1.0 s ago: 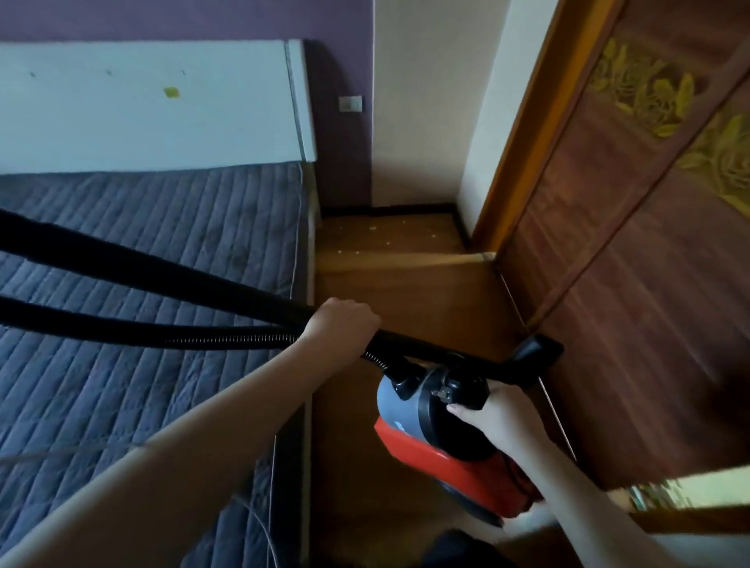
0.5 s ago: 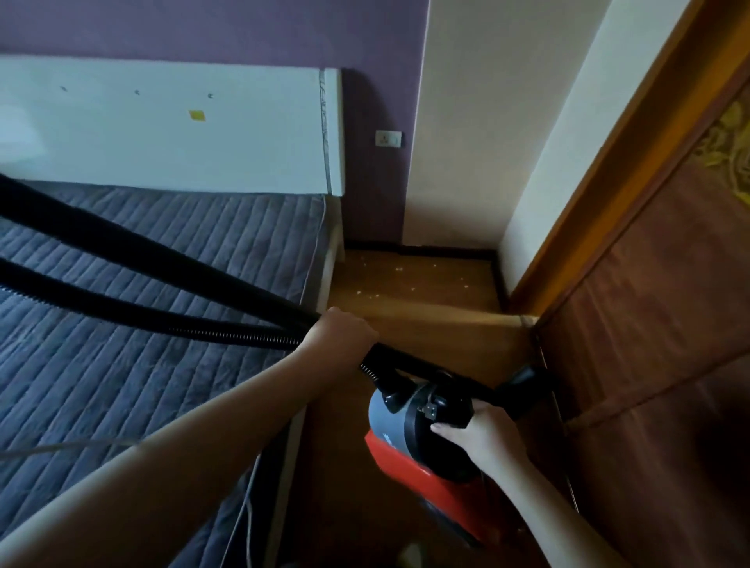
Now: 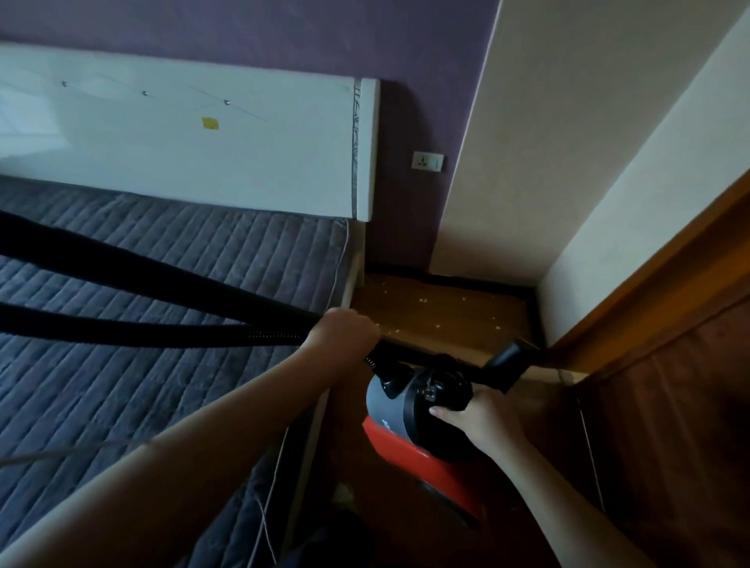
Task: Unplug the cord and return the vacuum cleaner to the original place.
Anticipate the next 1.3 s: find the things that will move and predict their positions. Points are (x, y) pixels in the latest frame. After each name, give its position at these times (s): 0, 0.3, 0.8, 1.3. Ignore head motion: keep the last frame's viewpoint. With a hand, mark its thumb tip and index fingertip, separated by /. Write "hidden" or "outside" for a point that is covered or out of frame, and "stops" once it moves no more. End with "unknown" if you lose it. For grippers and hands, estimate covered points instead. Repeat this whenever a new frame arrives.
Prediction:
red and grey canister vacuum cleaner: (424, 431) (410, 332) (436, 255) (420, 244)
black vacuum wand with hose and nozzle: (264, 313) (279, 230) (332, 185) (348, 177)
left hand: (356, 343)/(364, 338) (356, 251)/(369, 246) (386, 198)/(394, 199) (391, 195)/(393, 201)
right hand: (432, 404)/(446, 384) (417, 316)/(433, 317) (429, 240)/(438, 242) (417, 237)/(423, 243)

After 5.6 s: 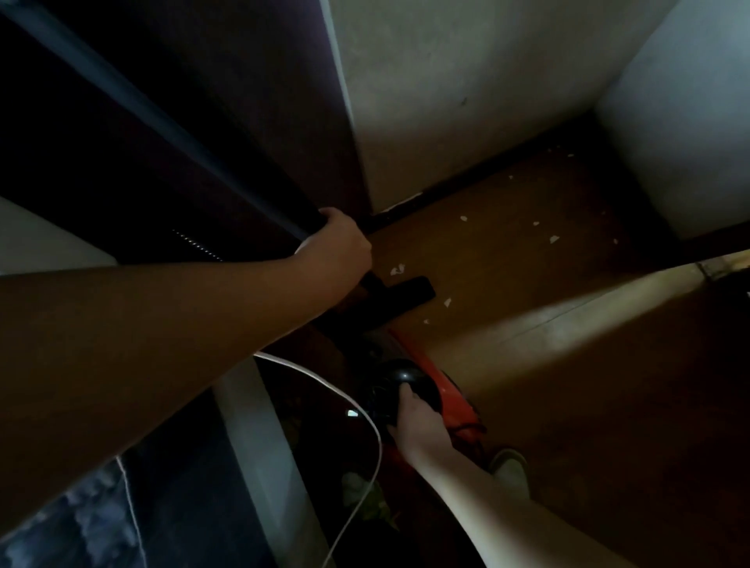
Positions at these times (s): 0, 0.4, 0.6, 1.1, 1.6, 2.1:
right hand: (387, 418)/(396, 391) (401, 390)/(410, 367) (403, 394)/(415, 369) (381, 377)/(412, 353) (401, 356)/(426, 346) (383, 359)/(421, 318)

